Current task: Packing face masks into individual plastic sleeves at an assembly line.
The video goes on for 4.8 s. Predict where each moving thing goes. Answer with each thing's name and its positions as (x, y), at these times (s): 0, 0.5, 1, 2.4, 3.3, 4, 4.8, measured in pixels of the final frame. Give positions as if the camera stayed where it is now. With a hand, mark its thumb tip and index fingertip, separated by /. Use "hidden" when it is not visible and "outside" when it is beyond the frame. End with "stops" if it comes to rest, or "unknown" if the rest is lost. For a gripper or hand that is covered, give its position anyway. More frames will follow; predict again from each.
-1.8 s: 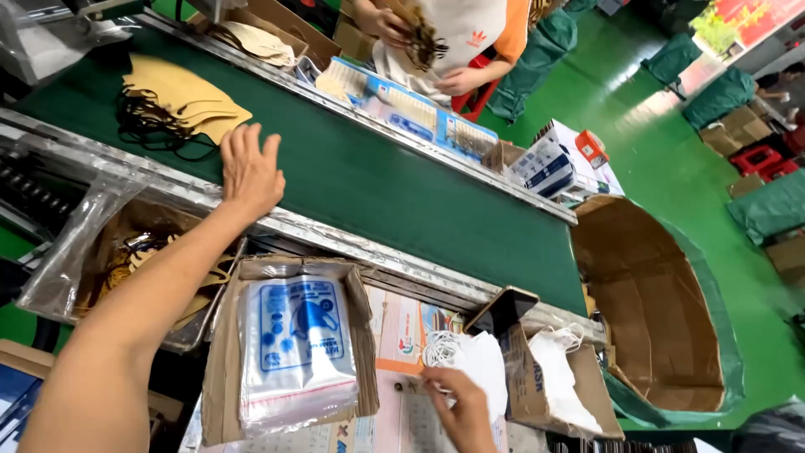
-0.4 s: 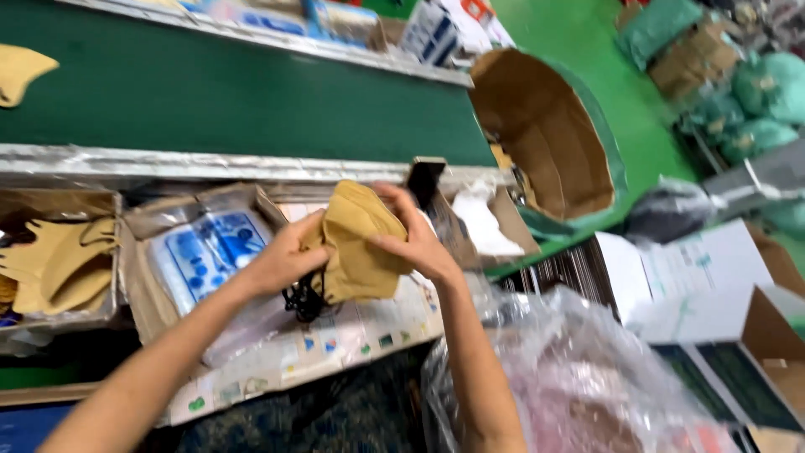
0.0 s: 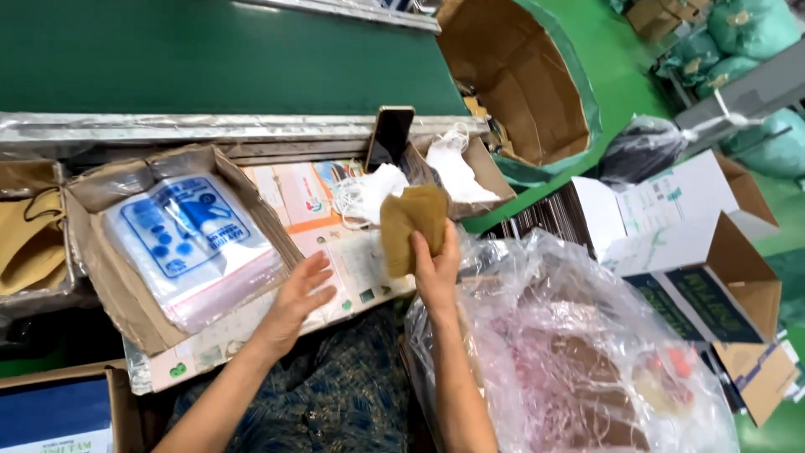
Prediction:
stack of tan masks with black ear loops: (414, 229) (346, 276) (344, 286) (325, 268) (382, 284) (403, 311) (410, 306)
clear plastic sleeve with blue print: hidden hidden hidden (263, 243) (379, 282) (393, 305) (398, 304)
left hand: (327, 285)/(320, 257) (335, 291)/(332, 251) (339, 293)/(340, 260) (310, 281)/(316, 228) (382, 307)/(379, 285) (393, 288)/(400, 237) (398, 292)/(403, 252)
right hand: (410, 236)/(421, 215) (357, 282)/(381, 227) (335, 285)/(341, 231) (344, 272)/(345, 256) (384, 302)/(391, 294) (414, 256)/(417, 240) (569, 342)/(568, 315)

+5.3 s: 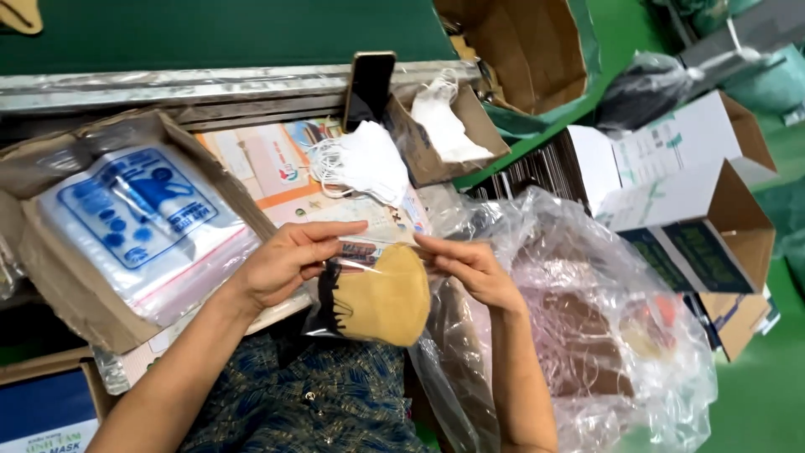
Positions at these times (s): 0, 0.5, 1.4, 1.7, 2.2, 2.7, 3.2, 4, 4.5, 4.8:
stack of tan masks with black ear loops: (374, 296) (324, 227) hidden hidden hidden hidden hidden hidden hidden hidden
stack of tan masks with black ear loops: hidden hidden outside outside outside outside outside outside outside (184, 154)
clear plastic sleeve with blue print: (367, 288) (320, 214) hidden hidden hidden hidden hidden hidden hidden hidden
left hand: (338, 245)/(362, 229) (282, 182)/(270, 173) outside outside outside outside outside (46, 39)/outside outside (173, 165)/(184, 131)
right hand: (438, 259)/(421, 238) (382, 193)/(406, 193) (303, 200)/(300, 207) (319, 190)/(310, 206) (306, 192)/(302, 213) (299, 193)/(298, 213) (298, 192)/(293, 211) (300, 196)/(296, 212) (292, 193)/(287, 211) (295, 137)/(304, 89)

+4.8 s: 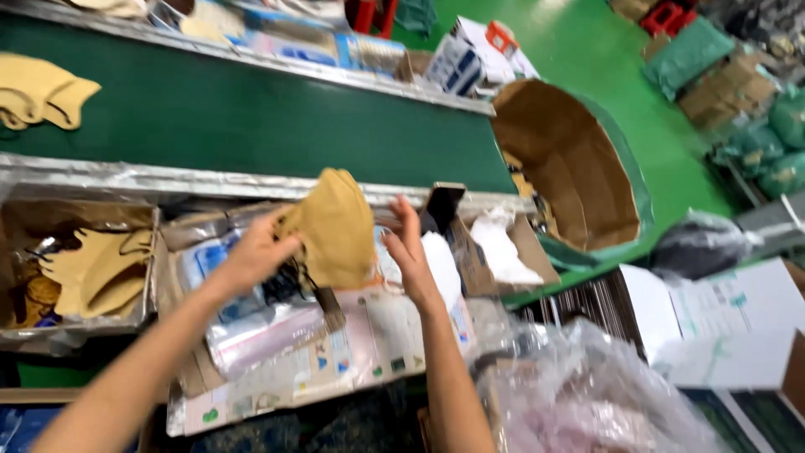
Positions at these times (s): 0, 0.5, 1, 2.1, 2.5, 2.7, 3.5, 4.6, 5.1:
stack of tan masks with black ear loops: (327, 234) (456, 314) (364, 345) (388, 341) (353, 353) (387, 335) (423, 363) (441, 414) (443, 390)
clear plastic sleeve with blue print: (252, 302) (252, 302) (252, 302) (250, 288) (248, 293) (265, 294) (414, 346) (424, 395) (428, 381)
left hand: (301, 239)/(315, 215) (344, 351)/(346, 313) (347, 372)/(350, 337) (278, 311)/(277, 306) (305, 294)/(305, 291) (329, 313)/(331, 309) (390, 362)/(404, 323) (425, 377)/(439, 329) (425, 369)/(433, 321)
right hand: (395, 234)/(408, 199) (458, 316)/(469, 299) (385, 360)/(429, 301) (377, 361)/(380, 352) (349, 373)/(353, 357) (372, 345)/(378, 337) (408, 382)/(422, 360) (449, 336)/(452, 326) outside/(622, 430)

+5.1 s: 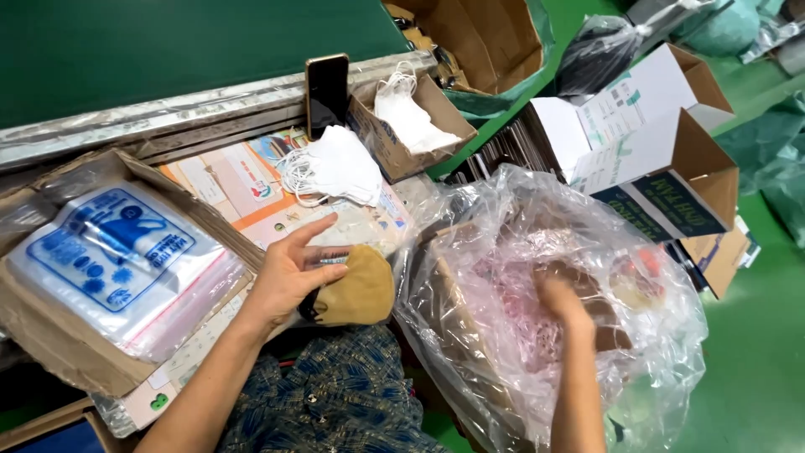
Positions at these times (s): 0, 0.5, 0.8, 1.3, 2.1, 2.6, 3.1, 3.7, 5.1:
stack of tan masks with black ear loops: (350, 287) (346, 300) (348, 321) (351, 102) hidden hidden hidden hidden hidden
stack of tan masks with black ear loops: hidden hidden hidden hidden outside outside outside outside (211, 170)
clear plastic sleeve with blue print: (343, 281) (339, 295) (341, 312) (352, 92) hidden hidden hidden hidden hidden
left hand: (343, 269)/(338, 219) (328, 270)/(335, 228) (288, 260)/(305, 260) (163, 164)/(148, 136) outside outside outside outside (192, 168)/(212, 129)
right hand: (538, 276)/(542, 252) (397, 265)/(381, 249) (419, 266)/(402, 261) (414, 120)/(423, 121) (276, 194)/(283, 209) (279, 190)/(286, 214) (279, 191)/(283, 215) (277, 195)/(277, 219) (271, 152)/(291, 78)

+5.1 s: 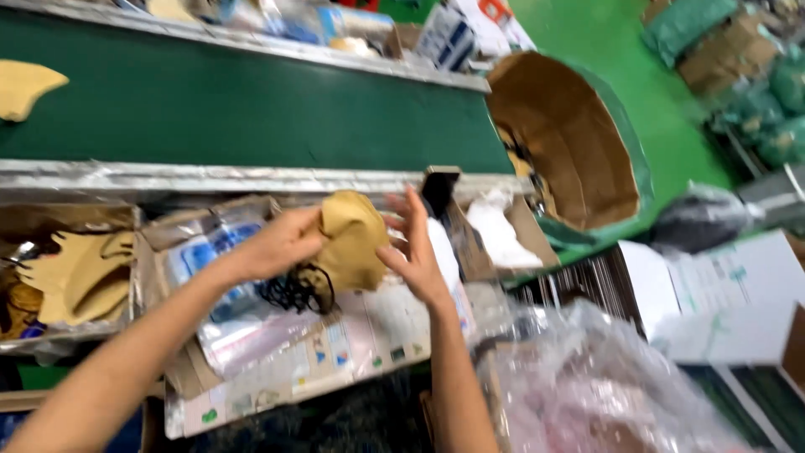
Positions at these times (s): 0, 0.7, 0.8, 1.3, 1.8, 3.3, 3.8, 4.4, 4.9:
stack of tan masks with black ear loops: (342, 247) (383, 319) (374, 330) (375, 362) (389, 339) (392, 365) (406, 368) (407, 411) (423, 416)
clear plastic sleeve with blue print: (239, 296) (239, 296) (239, 296) (239, 296) (247, 295) (387, 361) (403, 364) (404, 396) (417, 406)
left hand: (323, 238)/(347, 212) (373, 352)/(370, 326) (362, 354)/(365, 330) (375, 377)/(382, 337) (293, 316)/(292, 311) (388, 376)/(407, 316) (396, 370)/(409, 336) (408, 365)/(414, 322) (423, 383)/(434, 337)
right hand: (388, 243)/(420, 188) (401, 331)/(406, 312) (402, 338)/(453, 298) (369, 364)/(378, 306) (373, 357)/(374, 353) (412, 378)/(420, 361) (413, 377)/(418, 352) (423, 338)/(426, 324) (564, 378)/(568, 373)

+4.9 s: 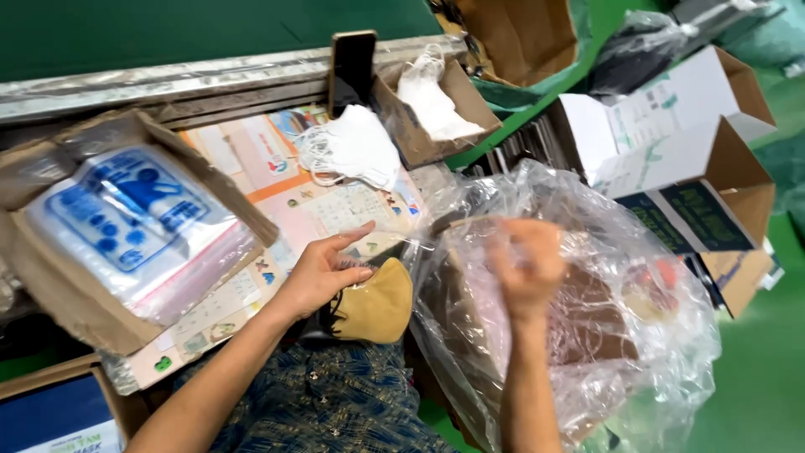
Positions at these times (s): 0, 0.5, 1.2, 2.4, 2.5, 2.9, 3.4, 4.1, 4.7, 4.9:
stack of tan masks with black ear loops: (370, 303) (389, 313) (372, 296) (483, 17) (483, 17) hidden hidden hidden hidden hidden
clear plastic sleeve with blue print: (362, 296) (384, 304) (366, 290) (483, 17) (483, 17) hidden hidden hidden hidden hidden
left hand: (368, 274)/(372, 228) (391, 289)/(402, 242) (366, 267)/(373, 222) (174, 156)/(168, 132) (171, 152)/(167, 130) (85, 97)/(89, 75) (62, 70)/outside (83, 73)/(22, 23) (83, 75)/(21, 22) (59, 43)/outside
right hand: (501, 235)/(504, 229) (452, 245)/(456, 241) (425, 270)/(413, 239) (413, 106)/(416, 79) (363, 130)/(361, 113) (265, 201)/(266, 202) (257, 207)/(263, 206) (276, 207)/(277, 208) (279, 207)/(275, 204) (280, 209)/(282, 210)

